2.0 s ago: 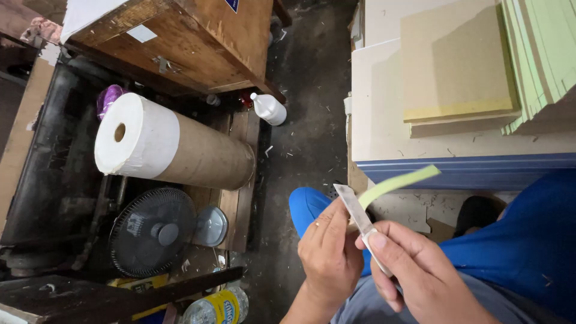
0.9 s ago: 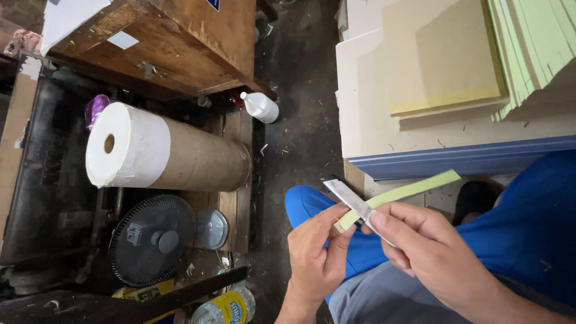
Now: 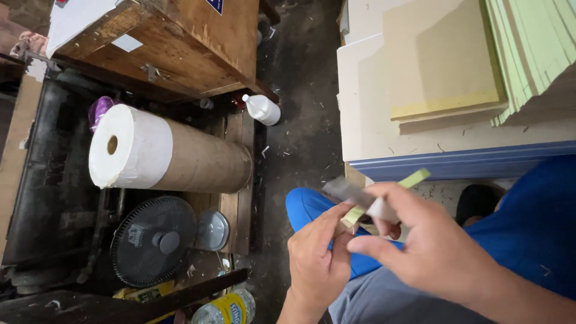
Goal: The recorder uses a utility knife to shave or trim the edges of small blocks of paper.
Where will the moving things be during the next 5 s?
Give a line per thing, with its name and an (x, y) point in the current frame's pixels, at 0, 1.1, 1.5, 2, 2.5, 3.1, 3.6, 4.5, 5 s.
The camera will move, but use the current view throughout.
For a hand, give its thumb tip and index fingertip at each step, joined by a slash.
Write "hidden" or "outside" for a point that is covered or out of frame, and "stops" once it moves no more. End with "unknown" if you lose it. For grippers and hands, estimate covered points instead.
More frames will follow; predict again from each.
utility knife: (364, 199) (419, 202) (415, 175) (411, 147) (386, 169) (354, 197) (337, 214) (340, 221) (347, 239)
tan paper pad with green spine: (396, 187) (366, 211) (364, 216) (381, 212) (375, 230) (326, 198) (357, 203) (362, 204) (362, 204)
left hand: (350, 227)/(350, 205) (352, 225)/(350, 205) (333, 222)/(343, 181) (344, 212)/(358, 191) (343, 215)/(347, 199) (306, 221)/(294, 211) (324, 229)/(313, 214) (327, 227)/(318, 215) (326, 227)/(316, 217)
right hand: (359, 242)/(361, 203) (422, 208)/(393, 178) (394, 177)/(386, 170) (401, 160)/(379, 166) (372, 176)/(362, 183) (373, 208)/(370, 216) (349, 215)/(339, 230) (360, 228)/(357, 249) (362, 243)/(353, 256)

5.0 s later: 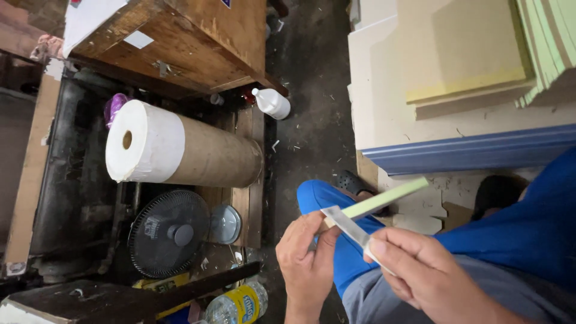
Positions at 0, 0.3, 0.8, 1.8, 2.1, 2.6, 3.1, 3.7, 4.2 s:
utility knife: (360, 238) (360, 235) (358, 226) (355, 201) (435, 203) (406, 210) outside hidden hidden
tan paper pad with green spine: (376, 202) (381, 209) (383, 218) (338, 218) (352, 206) (350, 197) outside hidden hidden
left hand: (339, 226)/(329, 215) (338, 226)/(329, 215) (340, 229)/(334, 218) (332, 227)/(323, 214) (328, 226)/(318, 215) (300, 222)/(284, 205) (460, 132)/(462, 89) unknown
right hand: (376, 242)/(367, 255) (375, 239)/(369, 257) (374, 229)/(367, 246) (352, 223)/(354, 216) (423, 220)/(433, 243) (397, 206)/(376, 203) outside outside (552, 268)/(543, 252)

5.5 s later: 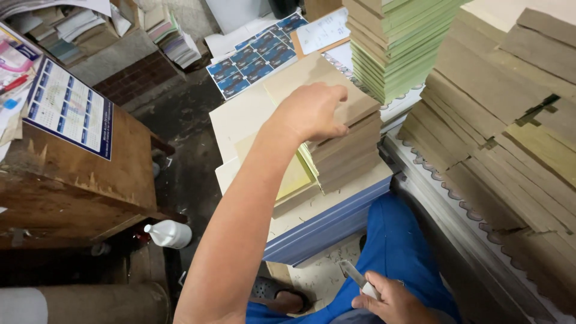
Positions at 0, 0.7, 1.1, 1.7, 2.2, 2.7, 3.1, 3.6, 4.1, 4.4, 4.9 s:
utility knife: (361, 280) (355, 279) (369, 244) outside outside outside outside outside outside outside (283, 283)
tan paper pad with green spine: (320, 83) (319, 97) (241, 244) (219, 299) (233, 303) (255, 299) (243, 292) (246, 295) (233, 295) (232, 301) (242, 297)
left hand: (341, 133)/(341, 100) (306, 108)/(303, 93) (189, 286)/(184, 273) outside outside outside outside outside outside outside outside
right hand: (354, 301)/(372, 296) (361, 291)/(357, 285) (380, 250)/(374, 244) outside outside outside outside outside outside outside (285, 307)/(293, 314)

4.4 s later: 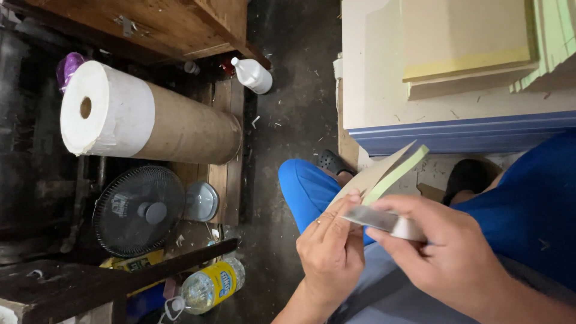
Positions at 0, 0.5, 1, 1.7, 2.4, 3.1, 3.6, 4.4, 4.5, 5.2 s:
utility knife: (385, 221) (423, 194) (390, 211) (378, 215) (381, 218) (383, 223) (407, 193) (442, 215) (472, 234) (450, 180)
tan paper pad with green spine: (387, 178) (387, 182) (404, 178) (403, 187) (404, 182) (413, 185) (406, 176) (367, 178) (367, 177) (388, 208)
left hand: (352, 220)/(353, 195) (358, 214)/(353, 195) (363, 218)/(358, 201) (370, 218)/(365, 203) (370, 220)/(371, 198) (370, 221)/(371, 202) (371, 220)/(370, 201) (361, 213)/(357, 193) (357, 212)/(352, 193) (371, 211)/(359, 169)
right hand: (376, 238)/(382, 208) (416, 217)/(415, 227) (402, 219)/(391, 237) (391, 220)/(383, 242) (391, 220)/(386, 240) (395, 225)/(389, 244) (418, 207)/(406, 212) (427, 229)/(450, 240) (439, 238)/(458, 245) (412, 176)/(403, 168)

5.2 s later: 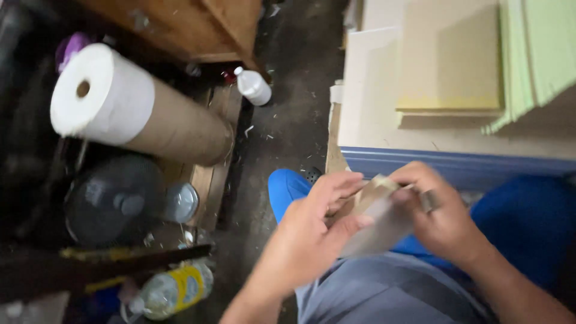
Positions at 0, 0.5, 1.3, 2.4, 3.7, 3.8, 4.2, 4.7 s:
utility knife: (430, 200) (443, 158) (423, 139) (316, 229) (326, 250) (321, 242) (319, 241) (327, 252)
tan paper pad with green spine: (373, 219) (384, 214) (350, 214) (332, 210) (349, 224) stops
left hand: (359, 218)/(352, 178) (362, 204)/(372, 185) (328, 193)/(330, 179) (297, 235)/(290, 222) (310, 243)/(303, 234) stops
right hand: (397, 192)/(390, 184) (421, 159)/(410, 150) (397, 151)/(395, 155) (327, 233)/(324, 260) (340, 259)/(336, 276) (336, 249)/(331, 268) (337, 252)/(329, 267) (345, 260)/(339, 277)

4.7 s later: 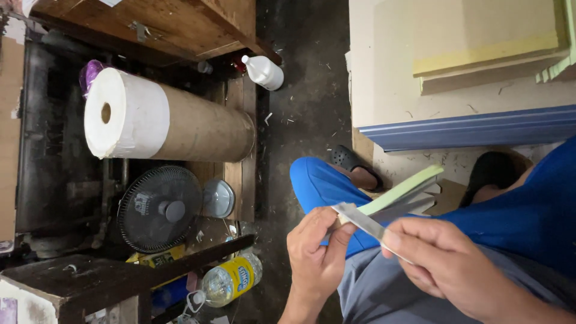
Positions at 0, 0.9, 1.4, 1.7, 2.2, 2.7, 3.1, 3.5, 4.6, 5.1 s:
utility knife: (374, 230) (378, 236) (379, 241) (377, 240) (378, 252) (382, 255) (383, 256) (378, 251) (382, 239) (376, 241)
tan paper pad with green spine: (394, 194) (397, 191) (393, 186) (392, 188) (378, 179) (379, 181) (379, 181) (377, 180) (385, 184) (386, 187)
left hand: (353, 222)/(347, 212) (355, 224)/(346, 211) (355, 225)/(350, 209) (350, 225)/(345, 209) (348, 225)/(341, 204) (351, 222)/(341, 203) (349, 220)/(341, 201) (348, 221)/(341, 199) (361, 220)/(353, 201) (369, 229)/(361, 205)
right hand: (396, 237)/(392, 255) (396, 247)/(392, 260) (400, 251)/(396, 265) (392, 248)/(389, 264) (387, 266)/(393, 284) (392, 271)/(388, 280) (393, 270)/(389, 280) (385, 265)/(383, 278) (392, 252)/(384, 264) (384, 254)/(376, 265)

